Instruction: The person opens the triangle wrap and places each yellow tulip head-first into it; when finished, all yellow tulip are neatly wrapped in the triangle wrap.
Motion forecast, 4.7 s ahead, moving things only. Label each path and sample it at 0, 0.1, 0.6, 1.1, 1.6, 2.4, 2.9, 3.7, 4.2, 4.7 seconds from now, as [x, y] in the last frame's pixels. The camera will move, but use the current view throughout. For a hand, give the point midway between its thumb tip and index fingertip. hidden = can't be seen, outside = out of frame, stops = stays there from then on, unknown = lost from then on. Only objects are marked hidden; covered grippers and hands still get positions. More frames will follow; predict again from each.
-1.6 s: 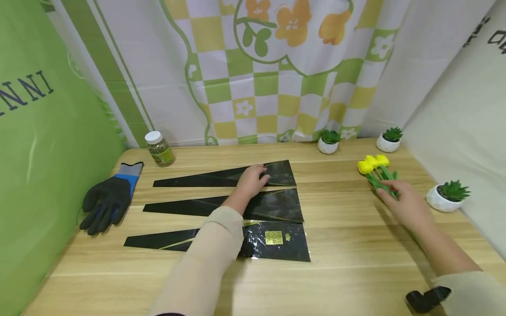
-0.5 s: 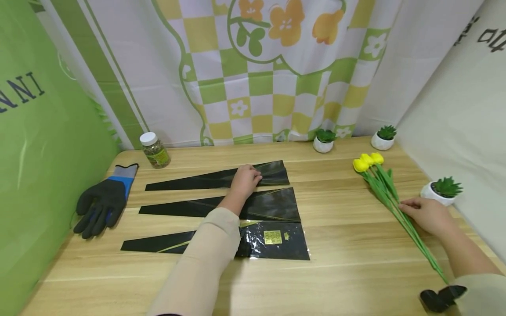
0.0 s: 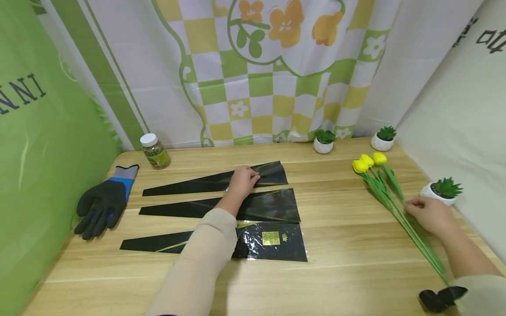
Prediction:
yellow tulip: [406, 205] [407, 204] [407, 186] [382, 162] [357, 152] [327, 162] [309, 168] [296, 172] [292, 177] [292, 177]
right hand: [409, 203] [410, 202] [406, 183] [377, 164] [351, 154] [323, 163] [307, 167] [296, 170] [297, 174] [305, 169]

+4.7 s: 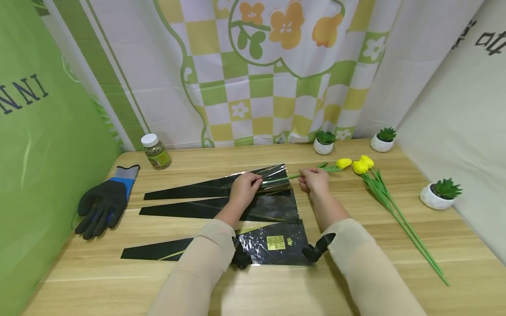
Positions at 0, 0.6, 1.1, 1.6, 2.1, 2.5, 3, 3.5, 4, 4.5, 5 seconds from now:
yellow tulip: [293, 177] [292, 178] [293, 177] [293, 178] [293, 178] [288, 175] [280, 176] [270, 178] stops
right hand: [305, 169] [340, 161] [334, 165] [331, 168] [330, 161] [323, 160] [316, 163] [306, 165] [303, 165] [310, 165] [316, 166]

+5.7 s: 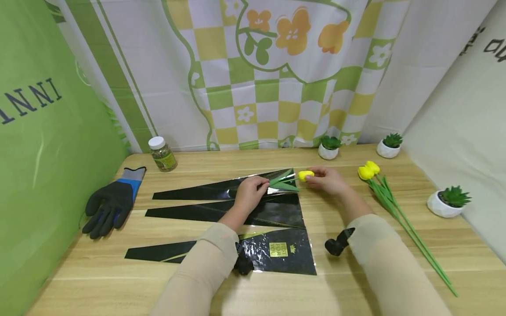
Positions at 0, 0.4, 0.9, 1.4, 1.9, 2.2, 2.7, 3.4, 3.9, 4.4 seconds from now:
yellow tulip: [269, 183] [270, 183] [272, 184] [273, 184] [274, 184] [275, 184] [237, 184] stops
yellow tulip: [398, 216] [398, 216] [398, 216] [398, 216] [398, 216] [398, 216] [398, 216] [398, 216] [398, 216] [406, 224]
left hand: [273, 182] [274, 182] [274, 182] [276, 182] [277, 183] [277, 184] [274, 182] [271, 178] [278, 185] [287, 202]
right hand: [309, 174] [299, 177] [297, 179] [292, 180] [292, 180] [303, 178] [330, 179] [377, 189] [399, 202] [400, 218]

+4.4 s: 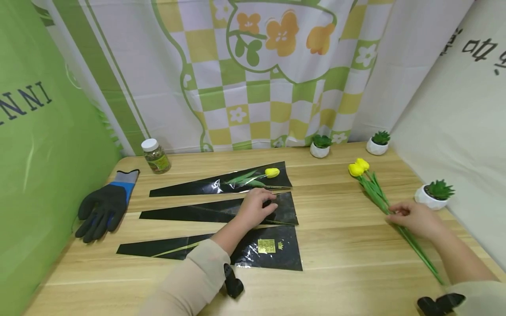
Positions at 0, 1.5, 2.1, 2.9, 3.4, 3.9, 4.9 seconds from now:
yellow tulip: [389, 212] [357, 180] [339, 180] [334, 184] [310, 189] [296, 194] [292, 200]
right hand: [389, 212] [361, 183] [346, 179] [338, 183] [313, 189] [301, 193] [300, 197]

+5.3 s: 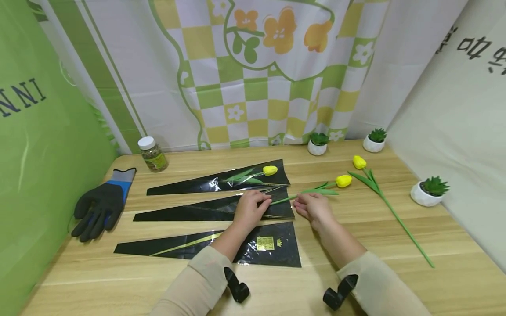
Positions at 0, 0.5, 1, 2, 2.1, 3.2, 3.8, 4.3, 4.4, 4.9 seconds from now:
yellow tulip: [290, 198] [291, 198] [291, 198] [293, 196] [293, 196] [275, 198] stops
right hand: [303, 194] [338, 180] [335, 185] [333, 176] [333, 175] [309, 182] [317, 181] [326, 180] [326, 180] [321, 185]

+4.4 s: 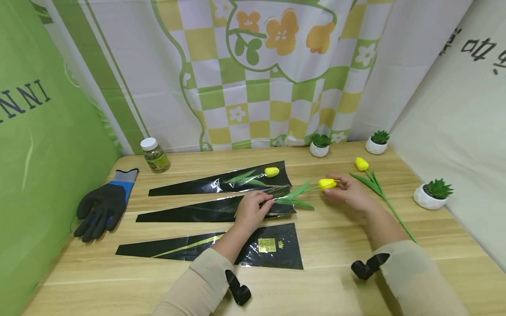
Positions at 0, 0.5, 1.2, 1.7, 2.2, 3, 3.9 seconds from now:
yellow tulip: [277, 201] [275, 201] [271, 201] [273, 200] [273, 200] [272, 197] [235, 200]
right hand: [328, 182] [323, 187] [302, 193] [293, 196] [289, 197] [321, 189] [390, 203]

